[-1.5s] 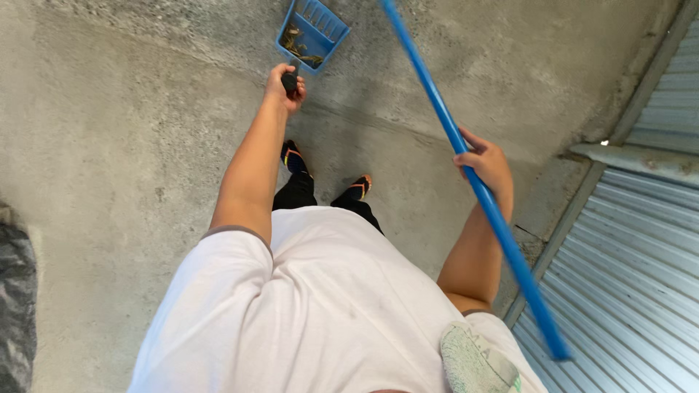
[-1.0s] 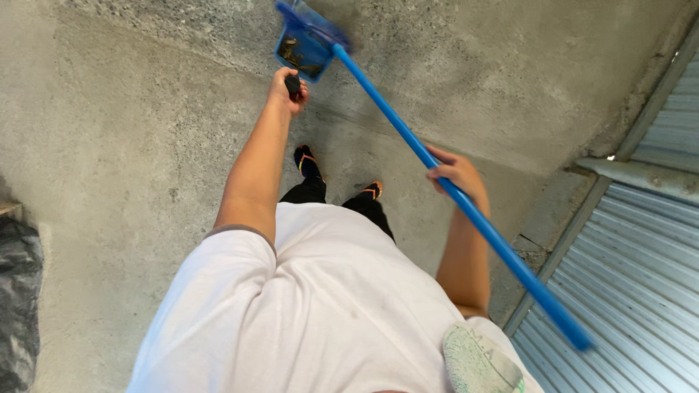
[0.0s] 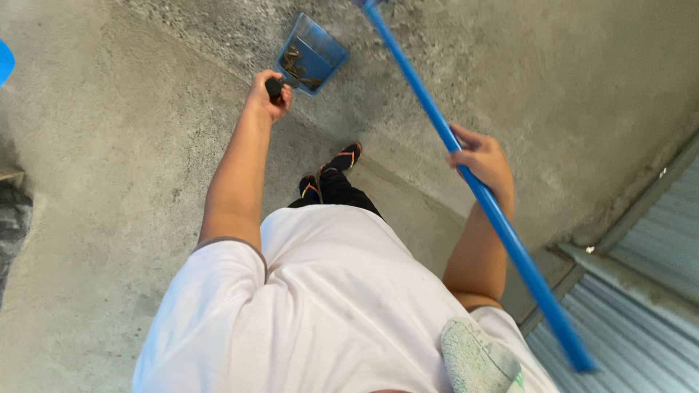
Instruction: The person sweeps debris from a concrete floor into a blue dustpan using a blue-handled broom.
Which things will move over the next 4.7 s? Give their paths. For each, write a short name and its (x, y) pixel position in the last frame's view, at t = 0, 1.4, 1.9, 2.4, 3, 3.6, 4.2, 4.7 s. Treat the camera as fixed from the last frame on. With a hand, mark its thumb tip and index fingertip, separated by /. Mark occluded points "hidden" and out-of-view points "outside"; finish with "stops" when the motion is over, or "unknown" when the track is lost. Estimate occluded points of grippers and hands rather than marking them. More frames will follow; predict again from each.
blue-handled broom: (454, 147) (409, 123) (347, 139) (369, 166) (367, 212) (324, 219) (339, 210) (251, 190)
blue dustpan: (311, 56) (279, 30) (244, 43) (253, 51) (256, 60) (252, 81) (212, 62) (175, 46)
left hand: (278, 73)/(281, 85) (246, 50)/(251, 61) (221, 54)/(225, 64) (224, 79)/(227, 91) (231, 84)/(232, 94) (239, 104)/(239, 112) (188, 89)/(190, 98) (160, 71)/(161, 80)
right hand: (452, 159)/(450, 128) (407, 139)/(400, 106) (347, 151)/(343, 123) (361, 181)/(376, 154) (363, 233)/(372, 206) (321, 226)/(329, 203) (331, 215)/(348, 193) (242, 193)/(257, 169)

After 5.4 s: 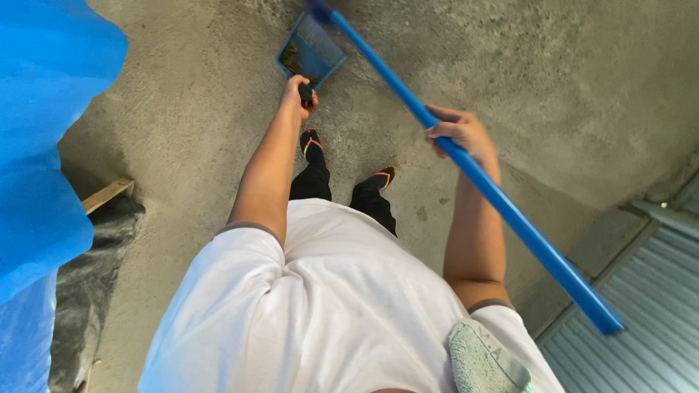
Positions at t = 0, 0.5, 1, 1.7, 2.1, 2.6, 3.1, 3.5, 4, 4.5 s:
blue-handled broom: (441, 135) (361, 82) (370, 102) (385, 146) (358, 155) (384, 174) (332, 182) (276, 152) (293, 199) (296, 192)
blue dustpan: (310, 52) (281, 64) (264, 72) (260, 103) (267, 145) (263, 144) (221, 150) (202, 152) (185, 163) (211, 174)
left hand: (305, 79)/(307, 89) (266, 94)/(272, 103) (255, 106)/(262, 114) (249, 127)/(255, 134) (251, 158)/(257, 165) (245, 161)/(251, 168) (212, 168)/(221, 173) (191, 180)/(202, 185) (181, 179)/(189, 185) (205, 194)/(210, 201)
right hand: (431, 132)/(426, 105) (351, 80)/(354, 63) (354, 100)/(345, 65) (378, 153)/(366, 132) (355, 164)/(354, 147) (372, 179)/(363, 150) (329, 189)/(319, 171) (266, 154)/(264, 125) (284, 203)/(276, 184) (289, 196)/(292, 179)

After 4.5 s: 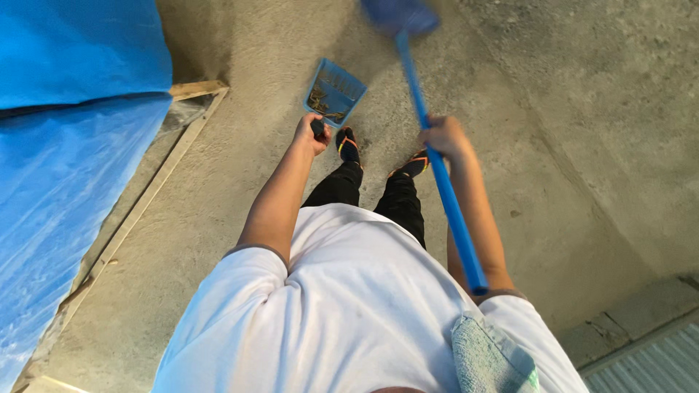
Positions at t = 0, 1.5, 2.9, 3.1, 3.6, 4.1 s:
blue-handled broom: (429, 136) (531, 200) (539, 216) (511, 226) (508, 219) (494, 247)
blue dustpan: (334, 94) (409, 124) (415, 129) (416, 131) (400, 136) (372, 144)
left hand: (320, 112)/(322, 122) (393, 144)/(394, 152) (392, 150)/(392, 159) (399, 146)/(397, 154) (373, 157)/(374, 165) (350, 163)/(352, 171)
right hand: (424, 136)/(427, 122) (526, 203)/(530, 180) (533, 216)/(539, 193) (511, 229)/(508, 210) (505, 220)/(512, 198) (492, 253)/(488, 226)

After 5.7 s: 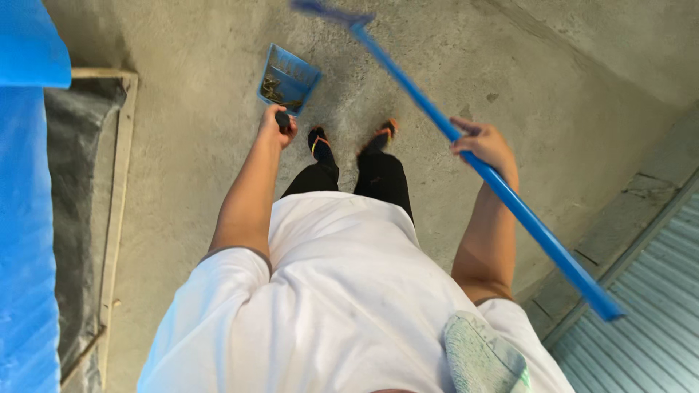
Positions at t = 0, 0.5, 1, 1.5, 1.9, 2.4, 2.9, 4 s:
blue-handled broom: (459, 140) (474, 125) (535, 127) (545, 141) (487, 137) (563, 152) (496, 189) (531, 250)
blue dustpan: (288, 80) (367, 71) (379, 76) (378, 82) (368, 98) (370, 100) (390, 117) (407, 149)
left hand: (282, 105)/(286, 115) (351, 96)/(352, 105) (356, 102)/(358, 110) (358, 101)/(361, 109) (344, 120)/(349, 128) (351, 128)/(355, 136) (371, 137)/(372, 144) (387, 156)/(385, 164)
right hand: (453, 149)/(448, 121) (468, 122)/(468, 108) (531, 131)/(532, 102) (548, 149)/(535, 127) (483, 139)/(477, 121) (557, 153)/(545, 129) (496, 196)/(488, 179) (534, 252)/(522, 232)

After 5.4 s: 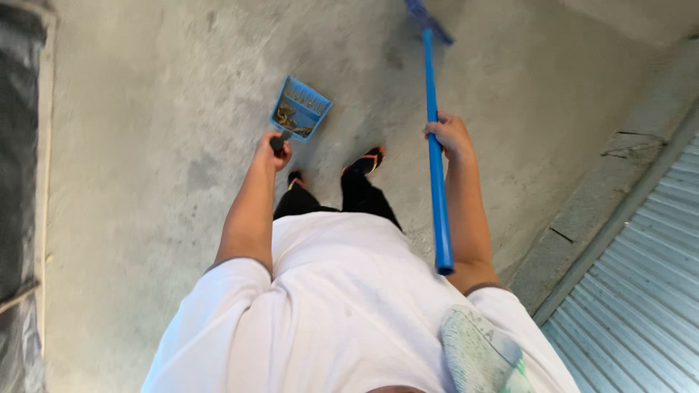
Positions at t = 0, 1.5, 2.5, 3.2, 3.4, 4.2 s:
blue-handled broom: (434, 133) (304, 121) (202, 75) (80, 80) (82, 97) (144, 146)
blue dustpan: (299, 109) (198, 129) (112, 115) (54, 130) (38, 139) (57, 161)
left hand: (280, 129)/(284, 138) (188, 161)/(195, 169) (113, 151)/(122, 158) (55, 168)/(68, 175) (35, 178)/(48, 182) (48, 192)/(60, 197)
right hand: (425, 130)/(424, 120) (292, 124)/(293, 103) (184, 76)/(190, 54) (54, 70)/(59, 54) (61, 93)/(66, 80) (129, 146)/(136, 132)

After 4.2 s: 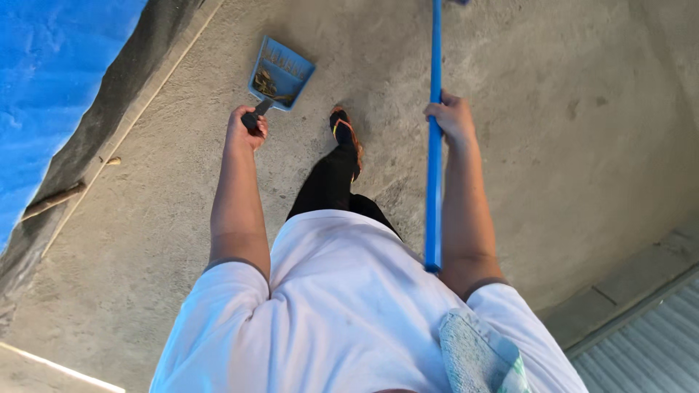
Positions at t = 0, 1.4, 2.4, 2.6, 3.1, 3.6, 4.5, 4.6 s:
blue-handled broom: (435, 116) (293, 164) (310, 195) (320, 189) (294, 252) (237, 221) (187, 234) (186, 242)
blue dustpan: (281, 74) (178, 111) (155, 136) (169, 154) (173, 168) (137, 177) (107, 184) (106, 184)
left hand: (253, 104)/(260, 114) (148, 137)/(156, 145) (130, 173)/(142, 178) (140, 186)/(149, 192) (158, 189)/(163, 195) (121, 202)/(130, 209) (82, 209)/(93, 214) (80, 209)/(92, 213)
right hand: (425, 110)/(426, 96) (286, 168)/(282, 151) (299, 198)/(304, 171) (306, 178)/(313, 160) (286, 257)/(288, 232) (225, 219)/(235, 199) (172, 232)/(177, 210) (177, 247)/(182, 225)

